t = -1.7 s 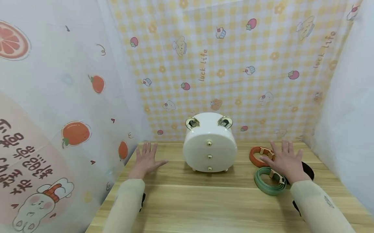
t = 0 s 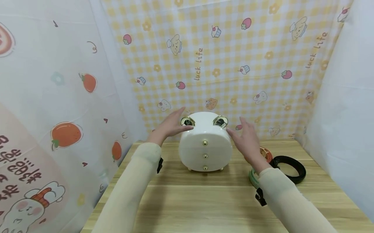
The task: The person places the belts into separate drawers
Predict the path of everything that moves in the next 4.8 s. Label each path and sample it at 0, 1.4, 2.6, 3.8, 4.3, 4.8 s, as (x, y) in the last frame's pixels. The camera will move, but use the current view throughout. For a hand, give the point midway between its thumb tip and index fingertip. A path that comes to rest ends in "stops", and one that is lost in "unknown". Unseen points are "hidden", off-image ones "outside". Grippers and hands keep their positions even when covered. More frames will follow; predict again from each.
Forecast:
white arched top drawer with gold knob: (205, 141) (207, 140) (213, 137) (215, 143) (217, 146) (217, 147)
left hand: (187, 117) (194, 122) (197, 121) (197, 118) stops
right hand: (233, 122) (205, 140) (211, 141) (215, 152) (217, 157) (224, 162)

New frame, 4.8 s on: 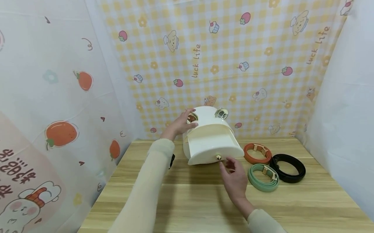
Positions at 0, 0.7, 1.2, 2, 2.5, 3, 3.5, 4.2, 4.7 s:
black coiled belt: (288, 168) (288, 168) (288, 168) (289, 167) (288, 168) (293, 167) (291, 150) (255, 132) (232, 132)
right hand: (222, 162) (275, 156) (298, 168) (294, 177) (292, 176) (296, 175) (294, 161) (262, 141) (241, 139)

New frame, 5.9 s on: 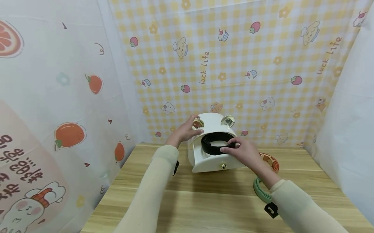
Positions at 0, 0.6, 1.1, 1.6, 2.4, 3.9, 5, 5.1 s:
white arched top drawer with gold knob: (219, 156) (219, 156) (219, 156) (219, 156) (220, 155) (215, 139) stops
right hand: (222, 149) (227, 138) (239, 146) (231, 160) (221, 163) (213, 142) (213, 156) (213, 157)

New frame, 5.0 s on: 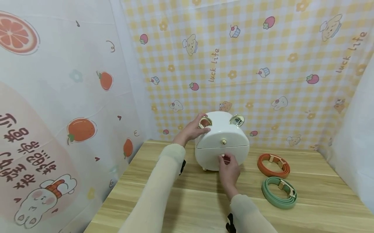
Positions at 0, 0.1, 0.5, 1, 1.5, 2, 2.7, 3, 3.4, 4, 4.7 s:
white rectangular middle drawer with gold knob: (223, 155) (223, 156) (224, 157) (226, 162) (228, 165) (228, 165) (229, 168) stops
right hand: (220, 156) (220, 156) (222, 162) (224, 171) (227, 177) (227, 177) (229, 183) (236, 187) (261, 186) (287, 189) (285, 196)

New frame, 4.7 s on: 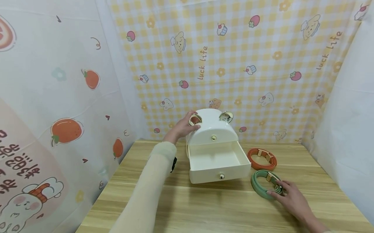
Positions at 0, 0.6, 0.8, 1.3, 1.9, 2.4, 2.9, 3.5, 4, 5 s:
green coiled belt: (267, 184) (267, 184) (267, 184) (271, 175) (264, 146) (228, 152) (218, 155) (213, 160) stops
right hand: (272, 188) (269, 191) (268, 191) (273, 181) (265, 154) (232, 159) (222, 160) (214, 158) (219, 153) (217, 174)

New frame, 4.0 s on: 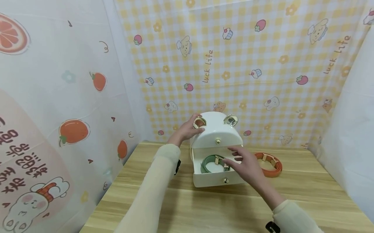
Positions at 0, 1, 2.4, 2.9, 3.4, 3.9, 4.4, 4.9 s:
white rectangular middle drawer with gold knob: (221, 170) (221, 166) (217, 154) stops
white curved bottom drawer with gold knob: hidden hidden (216, 166) (216, 166) (217, 167) (220, 176) (222, 179) (222, 179)
right hand: (224, 156) (221, 177) (214, 167) (215, 168) (215, 173) (219, 191) (227, 200) (266, 179)

